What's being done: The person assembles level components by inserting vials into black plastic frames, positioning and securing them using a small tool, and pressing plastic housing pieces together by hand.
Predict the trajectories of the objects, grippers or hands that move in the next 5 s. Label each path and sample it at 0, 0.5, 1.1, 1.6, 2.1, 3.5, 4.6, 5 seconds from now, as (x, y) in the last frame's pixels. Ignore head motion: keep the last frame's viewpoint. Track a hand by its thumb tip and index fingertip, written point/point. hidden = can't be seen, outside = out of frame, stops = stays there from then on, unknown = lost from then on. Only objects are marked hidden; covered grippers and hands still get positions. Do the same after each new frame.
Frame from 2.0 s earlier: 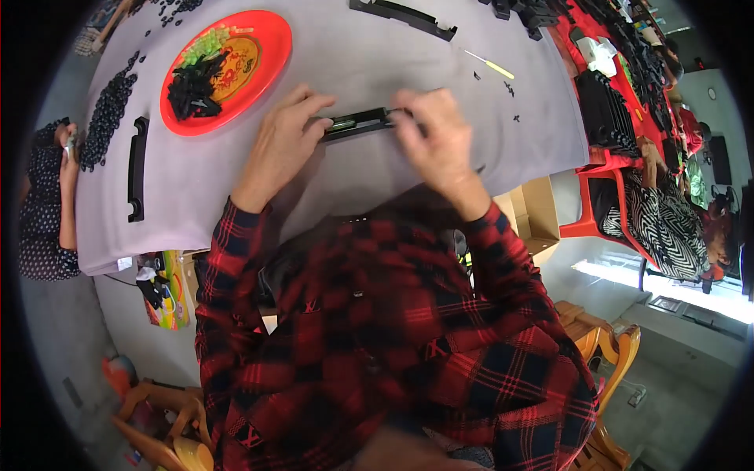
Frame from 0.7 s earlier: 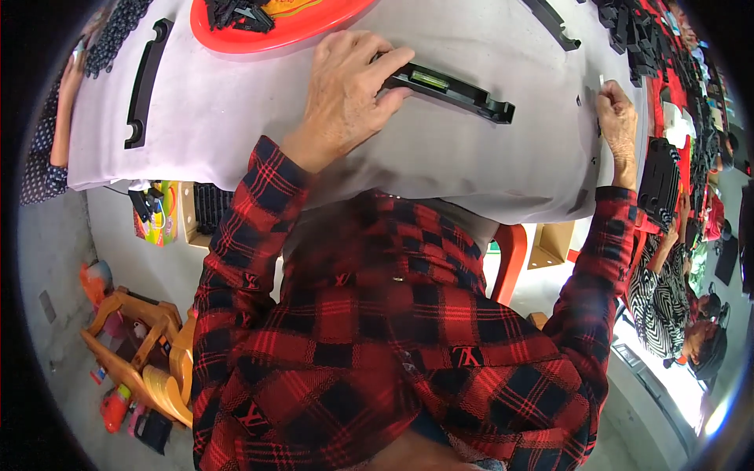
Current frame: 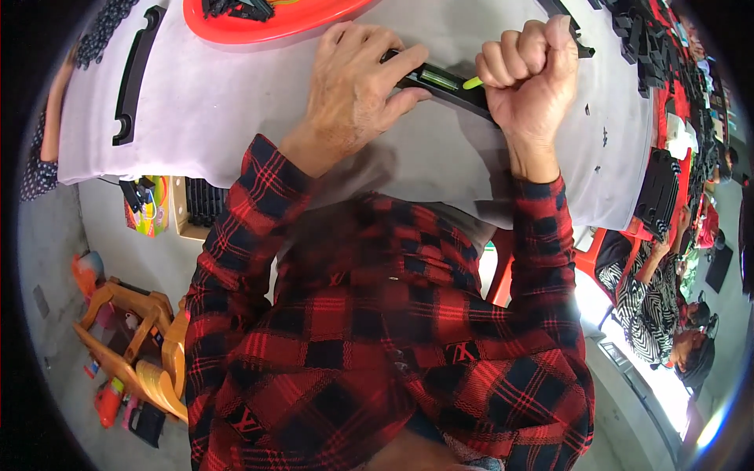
black plastic level frame with green vial: (443, 81) (440, 79) (444, 78) (442, 76) (433, 75) (431, 70) (440, 78) (441, 75)
small yellow-handled screwdriver: (477, 81) (456, 82) (457, 82) (453, 76) (437, 76) hidden (474, 76) (491, 63)
left hand: (417, 93)/(423, 55) (418, 93)/(425, 54) (422, 92)/(429, 53) (425, 91)/(428, 53) (420, 89)/(429, 52) (417, 83)/(417, 54) (412, 90)/(411, 51) (413, 89)/(409, 48)
right hand: (564, 24)/(542, 73) (557, 39)/(521, 86) (535, 31)/(513, 82) (536, 20)/(518, 69) (531, 29)/(505, 72) (505, 8)/(480, 57) (593, 50)/(556, 81) outside/(541, 22)

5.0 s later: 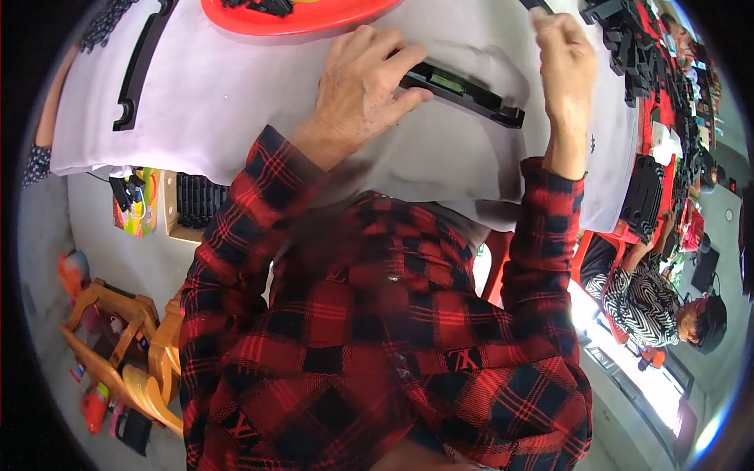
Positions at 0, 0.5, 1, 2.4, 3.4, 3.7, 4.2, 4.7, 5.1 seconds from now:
black plastic level frame with green vial: (448, 85) (443, 84) (431, 77) (418, 82) (449, 91) (451, 98) (450, 100) (450, 107) (453, 110)
small yellow-handled screwdriver: (495, 75) (512, 63) (526, 53) stops
small black plastic cover piece: hidden hidden outside (423, 54) (424, 78) (424, 91) (454, 97) (462, 102) (465, 104)
left hand: (420, 97)/(420, 57) (409, 100)/(406, 47) (408, 90)/(409, 53) (402, 53)/(405, 35) (402, 90)/(411, 59) (410, 102)/(414, 74) (430, 112)/(433, 83) (437, 121)/(439, 93) (435, 126)/(445, 101)
right hand: (545, 19)/(541, 40) (451, 4)/outside outside (433, 50)/(428, 45) (491, 90)/(482, 91) (490, 94)/(484, 99) (489, 95)/(481, 102) (489, 98)/(489, 103) (489, 100)/(490, 105)

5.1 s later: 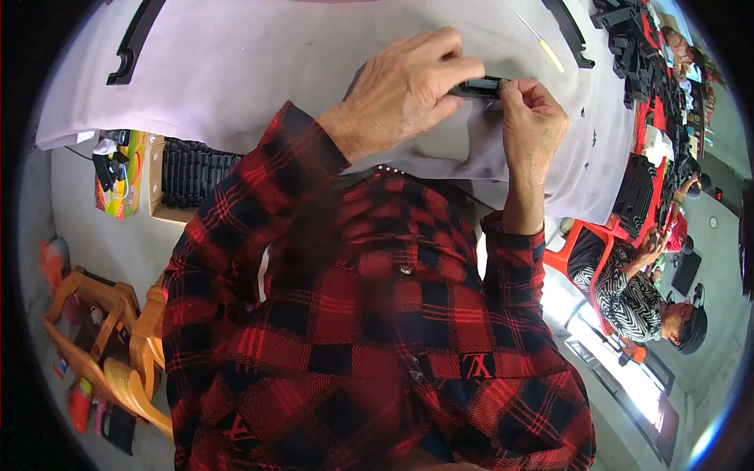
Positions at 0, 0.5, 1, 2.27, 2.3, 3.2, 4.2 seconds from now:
small black plastic cover piece: (484, 84) (481, 84) (479, 81) (474, 81) (474, 81) (472, 83) (465, 77)
left hand: (456, 101)/(470, 77) (440, 99)/(465, 87) (440, 96)/(459, 89) (439, 94)/(466, 82) (437, 93)/(465, 82) (441, 100)/(461, 86) (431, 95)/(451, 79)
right hand: (506, 83)/(504, 88) (502, 83)/(499, 87) (470, 100)/(490, 86) (482, 102)/(490, 87) (480, 102)/(487, 87) (475, 103)/(480, 87) (472, 99)/(475, 83)

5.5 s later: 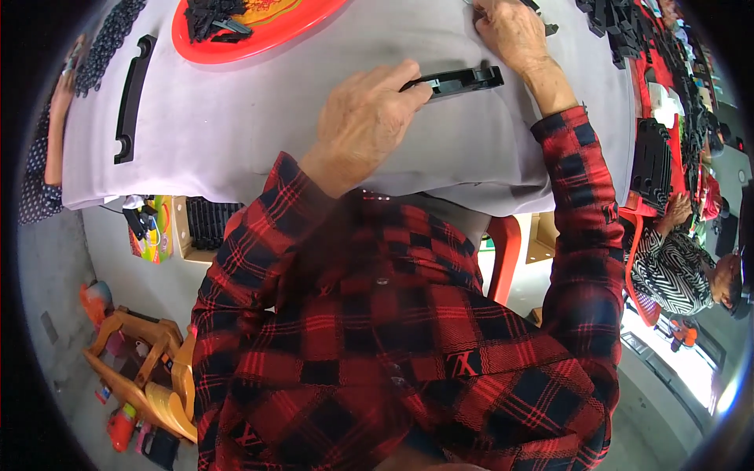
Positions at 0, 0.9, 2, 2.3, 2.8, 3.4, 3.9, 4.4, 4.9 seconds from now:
small yellow-handled screwdriver: (474, 5) (460, 79) hidden hidden (475, 84) (455, 77) stops
small black plastic cover piece: (429, 85) hidden hidden hidden (444, 89) (416, 91) stops
left hand: (411, 105)/(419, 95) (418, 106)/(428, 93) (414, 106)/(432, 93) (412, 105)/(434, 91) (414, 107)/(431, 90) stops
right hand: (484, 14)/(484, 13) (535, 16)/(511, 61) (505, 19)/(477, 65) (464, 16)/(444, 63) (550, 38)/(526, 47) (545, 25)/(502, 49) (545, 27)/(501, 51) (546, 27)/(503, 51) (541, 19)/(499, 49)

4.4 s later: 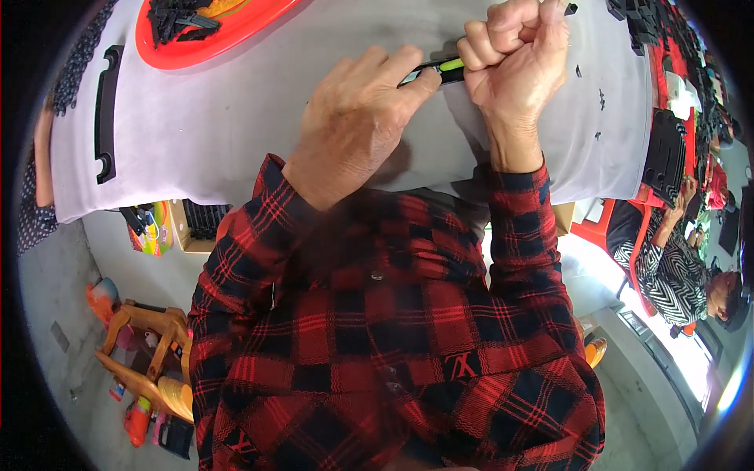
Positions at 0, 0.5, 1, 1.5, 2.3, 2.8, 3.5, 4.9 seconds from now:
black plastic level frame with green vial: (429, 73) (428, 73) (430, 72) (435, 82) (434, 97) (461, 69) (431, 112) (423, 163)
small black plastic cover piece: (412, 77) (412, 76) (411, 77) (415, 75) (422, 71) (446, 48) hidden hidden
left hand: (407, 94)/(424, 79) (407, 94)/(424, 79) (405, 97)/(424, 81) (410, 88)/(425, 74) (399, 87)/(435, 55) (404, 97)/(397, 48) (405, 77)/(433, 56) (405, 76)/(445, 80)
right hand: (567, 8)/(515, 33) outside/(510, 30) outside/(493, 24) outside/(465, 17) (464, 81)/(474, 48) (472, 106)/(505, 98) (452, 103)/(475, 112) (428, 137)/(431, 90)

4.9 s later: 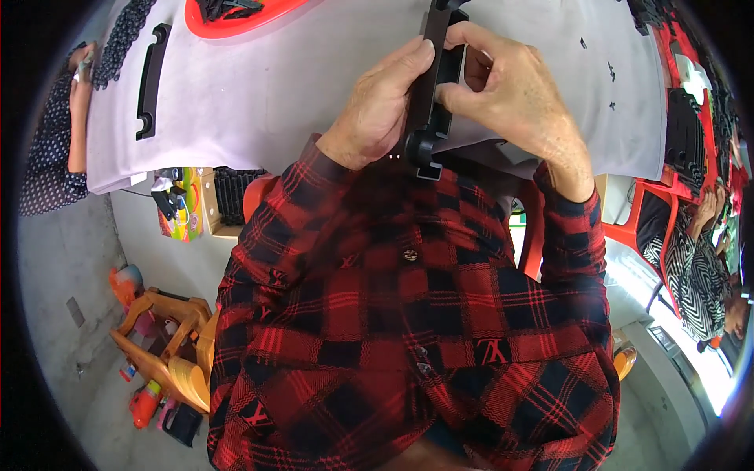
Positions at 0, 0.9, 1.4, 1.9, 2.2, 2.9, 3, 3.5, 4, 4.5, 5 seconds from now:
black plastic level frame with green vial: (435, 80) (412, 53) (182, 89) (149, 77) (149, 77) (158, 66) (154, 65) (142, 85) stops
black plastic level frame: outside outside outside outside outside outside outside outside (415, 43) (411, 49) (408, 47)
left hand: (422, 39)/(459, 47) (437, 62)/(445, 35) (197, 85)/(195, 73) (172, 59)/(170, 59) (165, 55)/(158, 52) (169, 73)/(148, 58) (177, 67)/(154, 49) (286, 63)/(279, 34) (370, 62)/outside (364, 64)/(357, 31) (364, 68)/(354, 39)
right hand: (447, 90)/(447, 54) (435, 82)/(433, 37) (517, 52)/(523, 47) (502, 64)/(513, 59) (504, 64)/(515, 60) outside outside (541, 14)/(557, 11) (494, 76)/(506, 50) (490, 78)/(498, 51) (530, 24)/(544, 11)

